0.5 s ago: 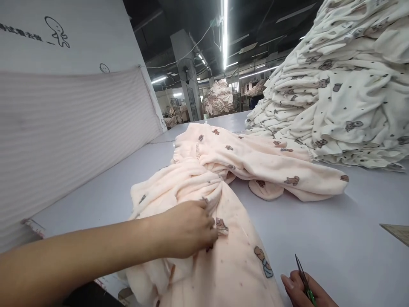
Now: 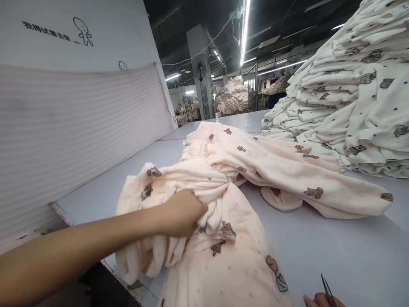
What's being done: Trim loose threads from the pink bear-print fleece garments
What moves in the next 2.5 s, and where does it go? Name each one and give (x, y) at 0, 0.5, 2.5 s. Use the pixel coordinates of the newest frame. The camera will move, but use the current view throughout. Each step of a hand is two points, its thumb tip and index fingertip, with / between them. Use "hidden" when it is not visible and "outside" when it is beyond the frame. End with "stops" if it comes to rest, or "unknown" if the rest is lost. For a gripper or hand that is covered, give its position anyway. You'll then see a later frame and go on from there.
bundle of pink bear-print fleece garments: (217, 194) (211, 190) (203, 191)
green-handled thread snips: hidden (244, 234) (221, 229)
left hand: (194, 217)/(196, 220) (196, 209)/(199, 214) (207, 208)/(194, 212)

